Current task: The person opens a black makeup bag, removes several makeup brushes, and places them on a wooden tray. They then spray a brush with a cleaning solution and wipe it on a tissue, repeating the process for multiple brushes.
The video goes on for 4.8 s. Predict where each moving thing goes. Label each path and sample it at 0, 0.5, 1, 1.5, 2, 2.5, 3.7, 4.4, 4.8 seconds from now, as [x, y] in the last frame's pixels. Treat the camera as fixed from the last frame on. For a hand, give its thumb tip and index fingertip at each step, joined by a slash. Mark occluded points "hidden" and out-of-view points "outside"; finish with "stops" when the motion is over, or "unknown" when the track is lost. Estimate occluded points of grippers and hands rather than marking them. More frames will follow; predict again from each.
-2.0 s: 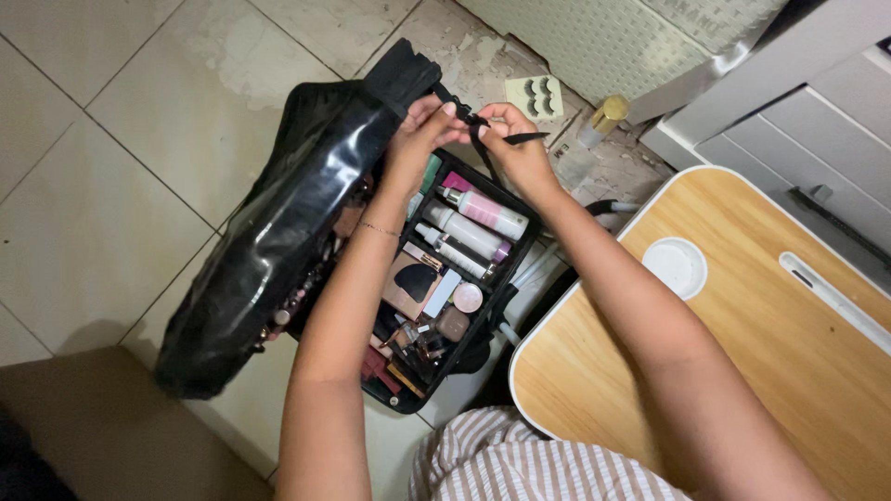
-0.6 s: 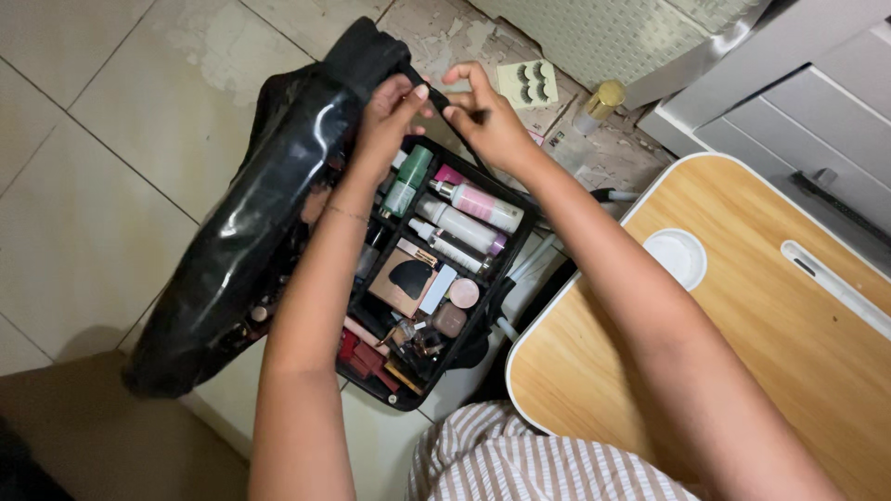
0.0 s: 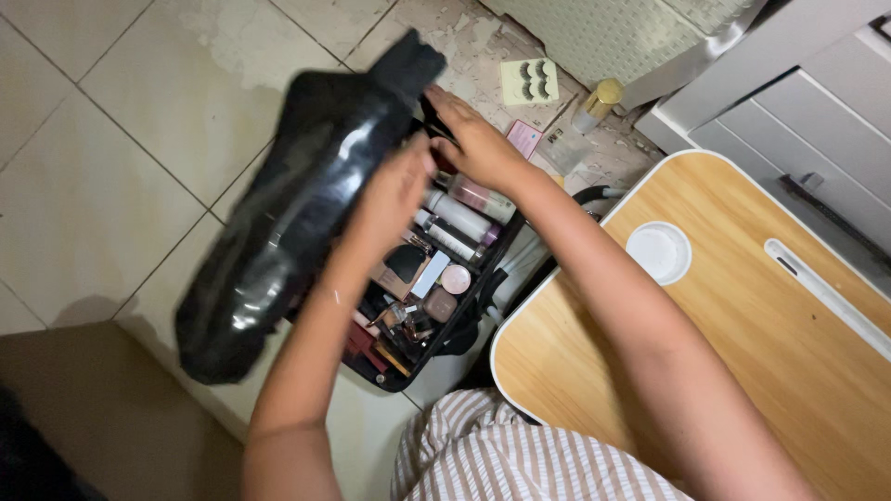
black makeup bag: [355, 223] [329, 221] [324, 224] [319, 221] [322, 217] [328, 221] [346, 218] stops
left hand: [428, 172]/[425, 149] [353, 172]/[350, 152] [331, 164]/[330, 145] [325, 160]/[326, 142] [334, 151]/[334, 136] [328, 127]/[326, 119] [406, 88]/[403, 76] [415, 88]/[407, 78] [382, 67]/[391, 55]
right hand: [437, 147]/[432, 94] [435, 128]/[443, 99] [459, 86]/[450, 92] [474, 96]/[477, 97] [425, 98]/[438, 101] [451, 125]/[461, 132] [443, 111]/[448, 106] [445, 109]/[448, 103] [429, 106]/[440, 79]

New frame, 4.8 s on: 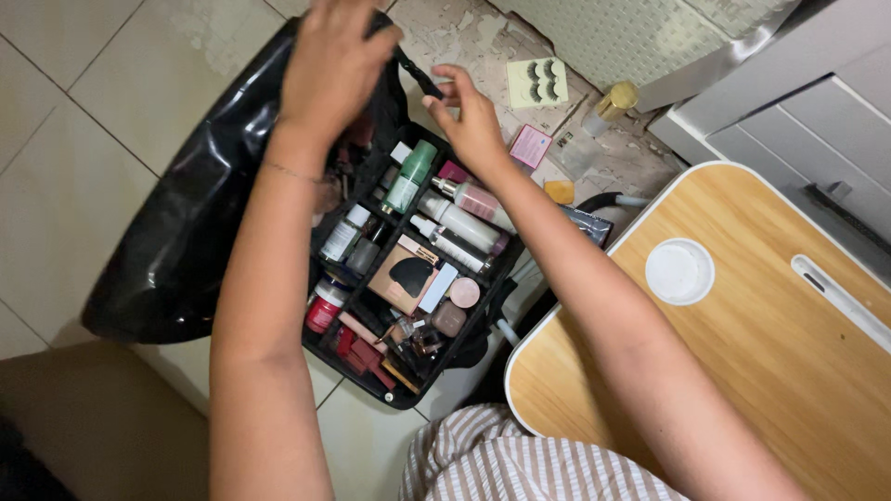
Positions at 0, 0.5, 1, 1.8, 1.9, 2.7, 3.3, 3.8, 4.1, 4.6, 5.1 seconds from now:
large black powder brush: hidden hidden [305, 190] [305, 190] [305, 190] [281, 192] [643, 292] [745, 361] [739, 358] [749, 359] [749, 359]
left hand: [380, 61]/[389, 49] [319, 33]/outside [250, 122]/[188, 68] [266, 277]/[202, 271] [284, 284]/[231, 273] [272, 173]/[274, 179] [646, 239]/[627, 188] [693, 318]/[687, 295] [545, 255]/[545, 247] [363, 136]/[341, 116] [353, 107]/[348, 104]
right hand: [429, 102]/[441, 75] [459, 148]/[463, 127] [457, 160]/[465, 119] [421, 205]/[414, 194] [417, 218]/[408, 207] [459, 230]/[458, 234] [629, 296]/[626, 271] [737, 336]/[754, 368] [732, 333]/[758, 367] [674, 284]/[689, 289] [653, 287]/[665, 285]

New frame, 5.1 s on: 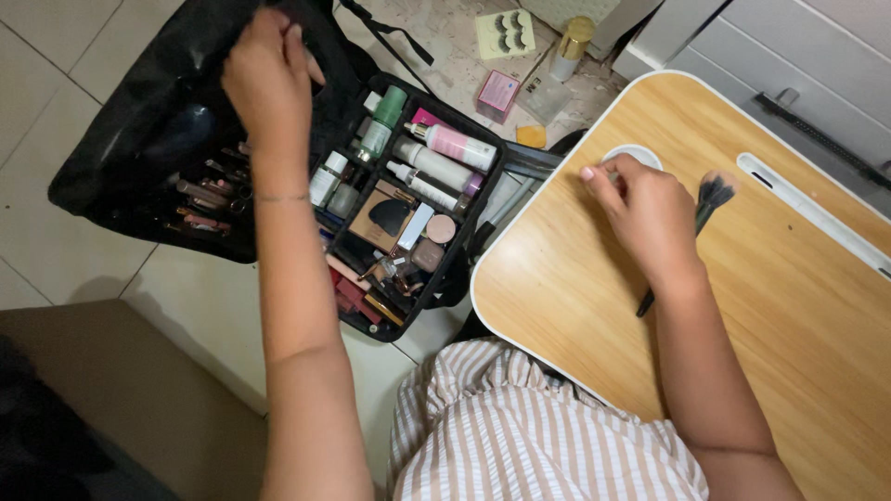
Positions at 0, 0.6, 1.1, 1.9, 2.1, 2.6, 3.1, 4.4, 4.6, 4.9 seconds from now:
pink-handled blush brush: [299, 42] [656, 211] [702, 259] [698, 265] stops
bunch of black and red makeup brushes: hidden hidden [277, 93] [277, 93] [277, 93] [269, 85] [271, 73] [625, 129] [759, 198] [852, 274]
left hand: [294, 27]/[290, 26] [643, 151]/[650, 100] [441, 118]/[451, 139] [290, 104]/[254, 87] [303, 93]/[255, 84] [286, 64]/[259, 75] [274, 55]/[268, 63] [660, 50]/[650, 42] [853, 128]/[824, 117] [868, 226]/[859, 159]
right hand: [583, 173]/[599, 176] [652, 213]/[651, 207] [698, 244]/[707, 264] [568, 174]/[590, 174] [491, 173]/[516, 169] [451, 185]/[472, 180] [443, 189]/[465, 184] [571, 177]/[582, 130] [687, 219]/[688, 204] [784, 272]/[784, 264]

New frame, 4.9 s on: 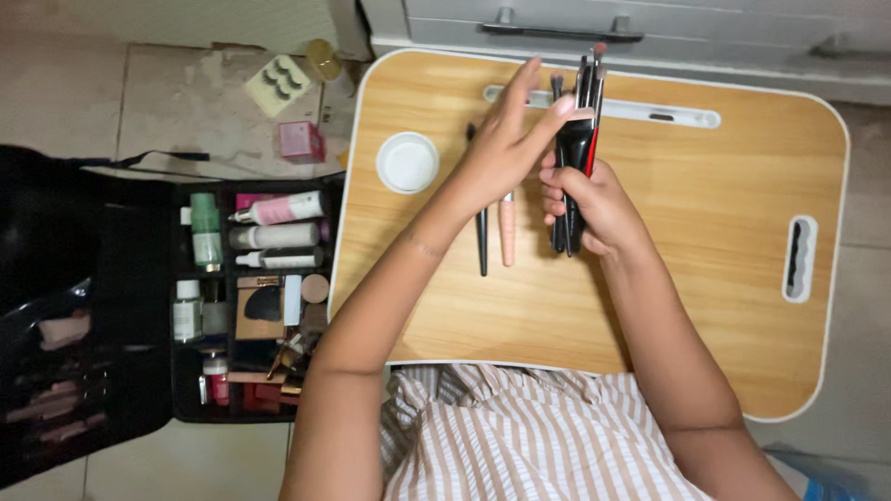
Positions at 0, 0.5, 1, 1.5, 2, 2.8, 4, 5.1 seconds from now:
bunch of black and red makeup brushes: [576, 153] [541, 171] [531, 178] [529, 197] [527, 199] [526, 184] stops
thin black brush: hidden hidden hidden hidden hidden [45, 375] [330, 242] [422, 226]
left hand: [562, 110]/[533, 59] [506, 198]/[472, 148] [527, 215]/[489, 159] [530, 217]/[498, 155] [507, 222]/[486, 152] [88, 355]/[51, 352] [324, 210]/[310, 187] [235, 255]/[226, 248]
right hand: [546, 176]/[545, 168] [541, 208]/[561, 162] [525, 215]/[560, 160] [546, 227]/[550, 197] [547, 217]/[553, 192] [271, 271]/[261, 256] [350, 221]/[344, 173] [422, 205]/[437, 194]

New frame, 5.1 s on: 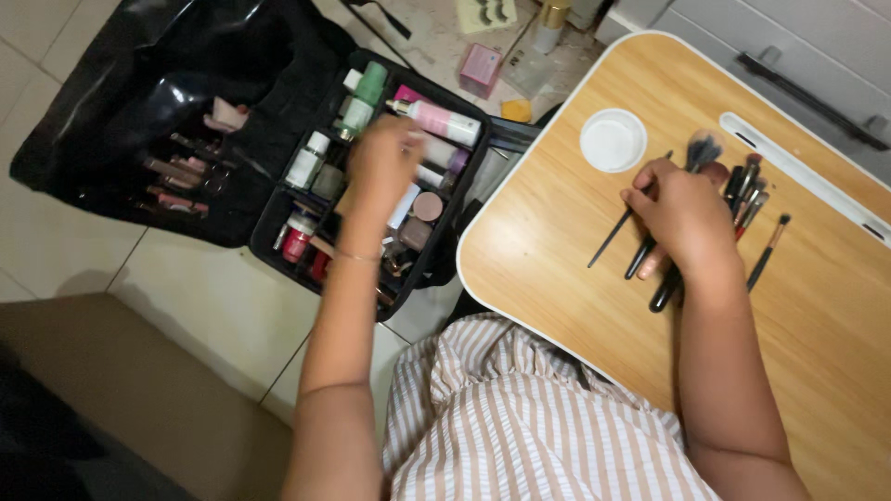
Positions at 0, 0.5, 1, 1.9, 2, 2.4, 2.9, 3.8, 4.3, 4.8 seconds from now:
thin black brush: [629, 212] [645, 202] stops
black brush with silver ferrule: hidden hidden [227, 113] [406, 112] [472, 147] [649, 210] [641, 227] [634, 225] [654, 208] [654, 208]
left hand: [421, 140]/[415, 129] [246, 102]/[237, 104] [240, 109]/[242, 109] [356, 92]/[365, 81] [449, 130]/[458, 118] [632, 155]/[616, 146] [665, 173]/[651, 172] [575, 131]/[572, 127] [264, 113]/[260, 101] [249, 143]/[236, 129]
right hand: [626, 190]/[643, 188] [599, 164]/[617, 150] [589, 168]/[610, 154] [468, 176]/[480, 121] [480, 180]/[491, 136] [641, 205]/[679, 171] [647, 209]/[667, 190] [653, 184]/[669, 185] [565, 143]/[572, 128] [509, 160]/[510, 140]

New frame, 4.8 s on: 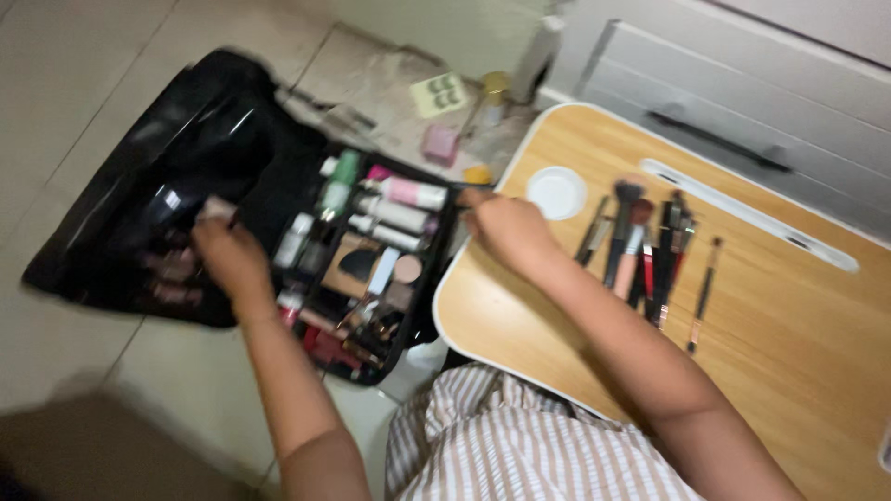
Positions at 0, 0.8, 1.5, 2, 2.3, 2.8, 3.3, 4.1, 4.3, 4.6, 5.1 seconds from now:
slim dark makeup brush: hidden hidden hidden hidden hidden [167, 205] [480, 224] [586, 270] [580, 269] stops
left hand: [236, 226]/[224, 214] [229, 213]/[216, 204] [220, 208]/[211, 208] [214, 198]/[200, 198] [205, 195]/[200, 202] [170, 168]/[167, 173] [469, 171]/[470, 169] [569, 248]/[566, 227] [568, 252]/[566, 233] [569, 256]/[565, 245] [574, 265]/[568, 250]
right hand: [467, 220]/[466, 203] [449, 231]/[450, 216] [453, 235]/[450, 218] [443, 239]/[438, 220] [442, 239]/[439, 220] [439, 240]/[435, 223] [475, 225]/[473, 204] [579, 244]/[596, 239] [575, 242]/[590, 242] stops

